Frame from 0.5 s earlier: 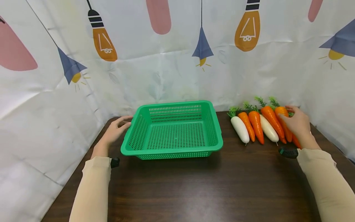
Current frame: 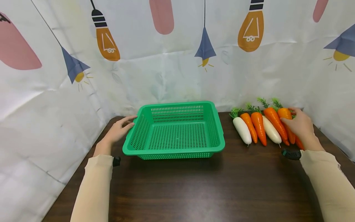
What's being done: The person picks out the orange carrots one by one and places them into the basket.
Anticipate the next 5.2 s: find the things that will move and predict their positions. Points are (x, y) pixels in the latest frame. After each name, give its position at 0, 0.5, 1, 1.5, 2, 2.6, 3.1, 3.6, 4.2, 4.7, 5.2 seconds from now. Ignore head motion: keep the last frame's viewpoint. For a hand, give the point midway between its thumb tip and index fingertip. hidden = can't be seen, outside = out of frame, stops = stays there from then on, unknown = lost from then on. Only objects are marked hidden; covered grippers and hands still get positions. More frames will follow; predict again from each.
light orange carrot: (288, 123) (288, 123) (288, 123) (292, 120) (289, 116) (281, 114) (264, 113) (249, 114) (233, 117) (220, 117) (209, 116)
right hand: (284, 112) (285, 112) (284, 110) (288, 107) (287, 102) (277, 99) (260, 98) (245, 100) (228, 103) (215, 103) (204, 103)

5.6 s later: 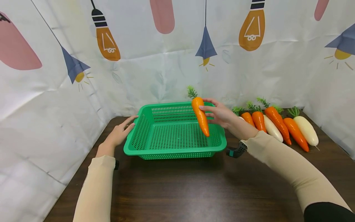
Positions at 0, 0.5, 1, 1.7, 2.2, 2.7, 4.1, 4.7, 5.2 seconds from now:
light orange carrot: (201, 115) (191, 115) (184, 114) (175, 117) (168, 120) (162, 122) (154, 128) (157, 133) (155, 136)
right hand: (196, 103) (187, 103) (179, 102) (168, 104) (161, 107) (154, 110) (147, 118) (149, 125) (150, 129)

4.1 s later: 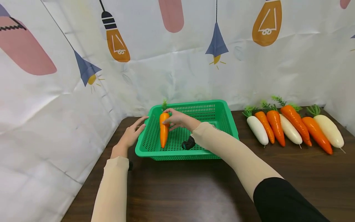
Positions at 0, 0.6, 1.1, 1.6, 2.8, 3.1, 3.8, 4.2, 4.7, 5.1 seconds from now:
light orange carrot: (164, 129) (167, 134) (165, 136) stops
right hand: (157, 118) (159, 125) (160, 129) (160, 128) (166, 121) (169, 117) (182, 111) (199, 109) (232, 104) (259, 101)

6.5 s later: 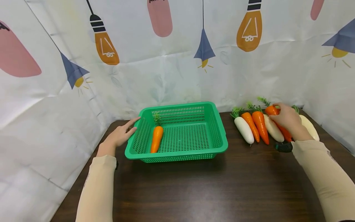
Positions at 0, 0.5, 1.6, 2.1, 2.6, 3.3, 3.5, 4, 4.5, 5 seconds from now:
dark orange carrot: (279, 122) (279, 119) (260, 108) (248, 108) (237, 110) (222, 113) (217, 113) (206, 115) (197, 117) (186, 117)
right hand: (270, 110) (269, 103) (248, 95) (234, 97) (225, 98) (212, 100) (208, 99) (198, 102) (189, 103) (178, 104)

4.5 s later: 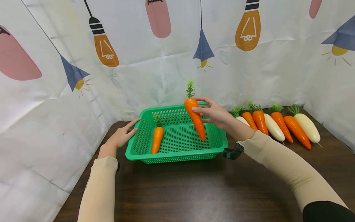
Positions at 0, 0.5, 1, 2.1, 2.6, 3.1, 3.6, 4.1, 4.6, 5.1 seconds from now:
dark orange carrot: (196, 117) (185, 117) (177, 120) (169, 118) (168, 118) (167, 121) (168, 124) (168, 131) (169, 135) (167, 138)
right hand: (189, 104) (178, 104) (169, 108) (160, 105) (161, 105) (159, 109) (160, 113) (160, 120) (162, 124) (162, 129)

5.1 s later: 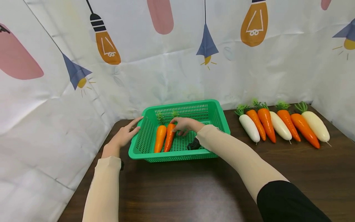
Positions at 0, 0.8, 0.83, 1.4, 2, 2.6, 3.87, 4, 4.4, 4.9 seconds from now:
right hand: (165, 128) (167, 123) (168, 123) (175, 120) (195, 113) (226, 106) (262, 111) (262, 112) (260, 113) (258, 113)

